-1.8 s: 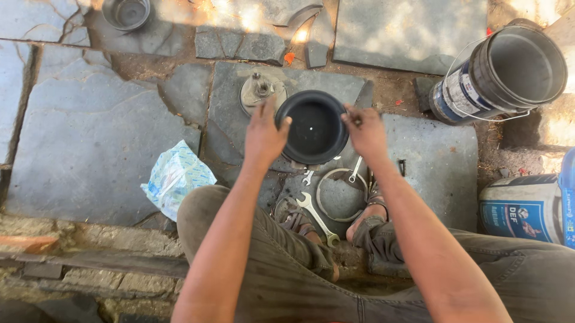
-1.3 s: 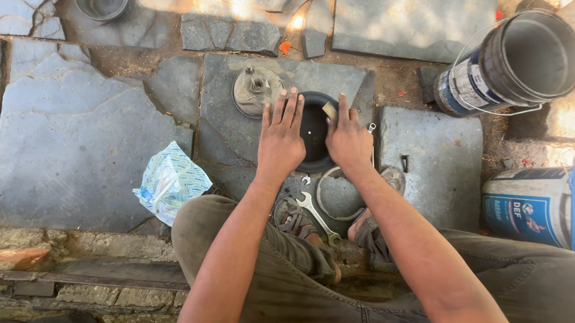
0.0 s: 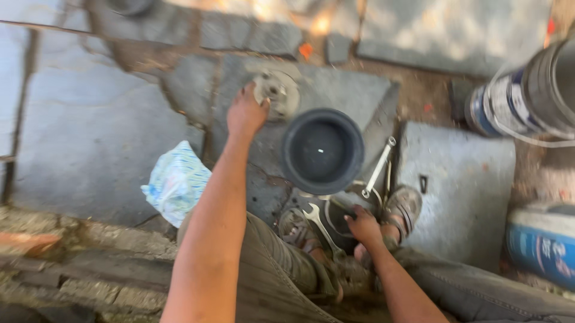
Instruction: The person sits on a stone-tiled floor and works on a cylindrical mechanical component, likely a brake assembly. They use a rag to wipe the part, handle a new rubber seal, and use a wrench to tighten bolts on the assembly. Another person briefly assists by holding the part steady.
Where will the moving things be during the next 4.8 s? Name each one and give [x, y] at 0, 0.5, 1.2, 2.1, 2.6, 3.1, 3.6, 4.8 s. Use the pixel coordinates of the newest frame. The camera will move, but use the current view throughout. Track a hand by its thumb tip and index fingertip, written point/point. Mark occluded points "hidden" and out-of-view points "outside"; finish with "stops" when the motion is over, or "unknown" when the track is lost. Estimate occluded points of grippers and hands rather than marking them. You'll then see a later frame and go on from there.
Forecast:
metal chamber cover with pushrod: [274, 95] [269, 97] [216, 126] [320, 146] [319, 149] [315, 156] [321, 168] [324, 157]
flat blue-grey metal blade: [342, 206] [353, 215] stops
left hand: [268, 101]/[252, 86] [264, 90]/[257, 86] [184, 98]/[170, 95] [321, 130]/[306, 117] [328, 140]/[311, 122] [282, 126]/[277, 117] [299, 134]/[302, 123] [305, 127]/[298, 110]
right hand: [347, 216]/[354, 205] [341, 222]/[344, 215] [340, 202]/[341, 189] [394, 242]/[393, 223] [389, 239]/[388, 221] [376, 213]/[376, 190] [360, 173]/[362, 146] [334, 185]/[361, 135]

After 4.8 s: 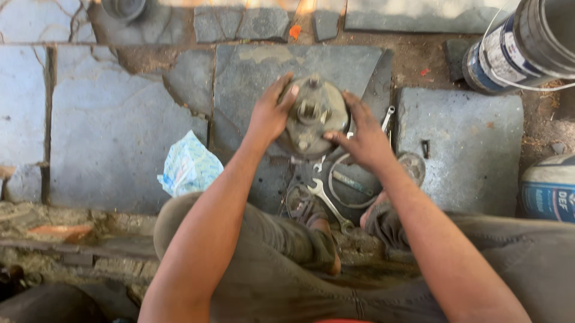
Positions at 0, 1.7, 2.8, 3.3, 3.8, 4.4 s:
metal chamber cover with pushrod: [314, 115] [305, 102] stops
left hand: [295, 88]/[288, 74] [236, 77]/[231, 71] [256, 92]/[250, 91] [274, 78]/[270, 72] [269, 64]/[262, 60] [265, 60]/[259, 61]
right hand: [324, 139]/[346, 92] [474, 93]/[495, 82] [392, 140]/[392, 112] [354, 153]/[353, 130] [350, 157]/[349, 136] [350, 158]/[349, 136]

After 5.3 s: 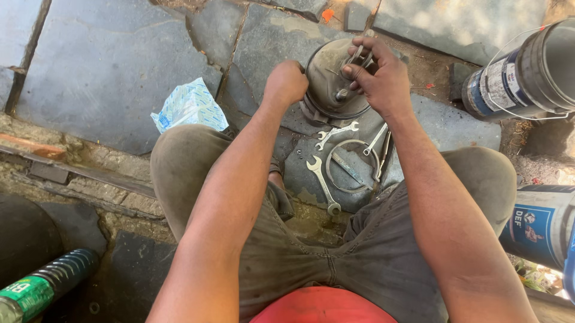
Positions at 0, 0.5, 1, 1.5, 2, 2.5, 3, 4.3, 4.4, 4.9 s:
black rubber diaphragm: [310, 97] [308, 100] [308, 99] [310, 98] [320, 82] [311, 90] [307, 91] [301, 117] hidden hidden
metal chamber cover with pushrod: [341, 77] [337, 74] [337, 75] [339, 75] [368, 50] [429, 39] [365, 60] [320, 80] [321, 78] [331, 77]
left hand: [299, 77]/[301, 76] [294, 74]/[299, 73] [294, 77]/[299, 76] [296, 78]/[299, 76] [295, 63]/[283, 72] [287, 57]/[278, 63] [286, 53]/[277, 58] [308, 62]/[293, 62] [307, 60]/[293, 62] [295, 65]/[304, 48]
right hand: [347, 67]/[354, 42] [348, 62]/[350, 48] [346, 62]/[350, 49] [344, 63]/[352, 52] [423, 8]/[428, 12] [498, 8]/[472, 22] [420, 25]/[416, 27] [327, 75]/[328, 57] [347, 77]/[345, 50] [357, 103]/[362, 70]

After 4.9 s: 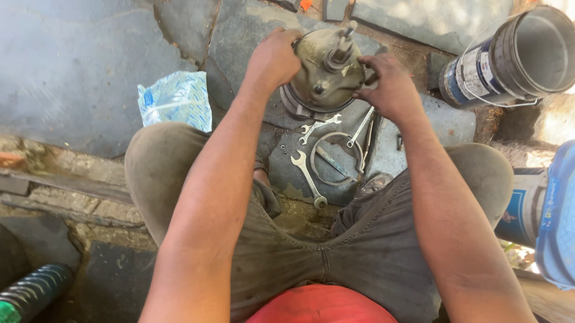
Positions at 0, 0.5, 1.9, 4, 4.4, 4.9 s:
black rubber diaphragm: hidden hidden hidden [309, 81] [337, 82] [333, 88]
metal chamber cover with pushrod: [328, 67] [334, 69] [339, 69] [276, 67] [304, 83] [304, 93]
cylindrical brake chamber body: [300, 108] [300, 108] [300, 108] [308, 93] [329, 97] [328, 97]
left hand: [291, 53]/[300, 35] [298, 63]/[310, 36] [321, 77]/[311, 40] [272, 32]/[275, 36] [291, 54]/[291, 52] [298, 44]/[289, 57]

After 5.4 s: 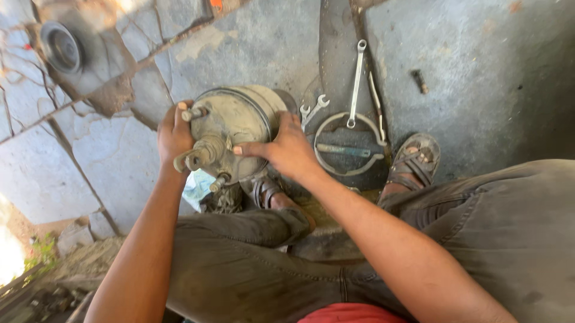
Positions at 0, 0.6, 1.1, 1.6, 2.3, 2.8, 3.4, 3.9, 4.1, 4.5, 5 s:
black rubber diaphragm: [253, 108] [247, 90] [228, 115] [210, 138] [210, 138] [210, 138] [223, 89] [239, 122] [247, 136] stops
metal chamber cover with pushrod: [225, 136] [225, 129] [224, 132] [233, 118] [219, 124] [219, 124] [221, 135] [228, 146] stops
cylindrical brake chamber body: [269, 105] [264, 100] [249, 177] [236, 171] [223, 179] [223, 179] [222, 136] [221, 104] [237, 106] stops
left hand: [180, 108]/[192, 108] [177, 101]/[188, 104] [163, 109]/[154, 101] [162, 157]/[168, 147] [159, 154]/[165, 145] [152, 138]/[163, 125] [165, 114]/[184, 111] [181, 127]/[188, 122] [181, 125]/[192, 119] stops
right hand: [238, 153]/[281, 122] [234, 145]/[278, 111] [248, 132]/[281, 108] [271, 109]/[286, 95] [286, 102]/[296, 93] [276, 98]/[285, 90] [236, 130]/[276, 103] [249, 168]/[280, 117] [265, 184]/[293, 122] [256, 186]/[289, 122] [248, 178]/[287, 121]

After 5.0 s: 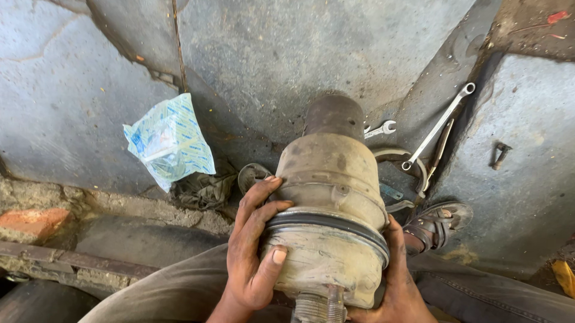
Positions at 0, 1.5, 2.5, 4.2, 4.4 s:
black rubber diaphragm: [327, 221] [317, 204] [333, 130] [288, 75] [296, 90]
metal chamber cover with pushrod: [325, 262] [314, 248] [297, 193] [277, 76] [284, 88]
cylindrical brake chamber body: [331, 167] [334, 158] [362, 137] [275, 132] [273, 154]
left hand: [281, 247]/[283, 204] [268, 228]/[276, 189] [255, 163]/[248, 125] [194, 75]/[232, 49] [211, 70]/[234, 45]
right hand: [343, 306]/[386, 211] [332, 306]/[392, 210] [368, 245]/[388, 156] unknown

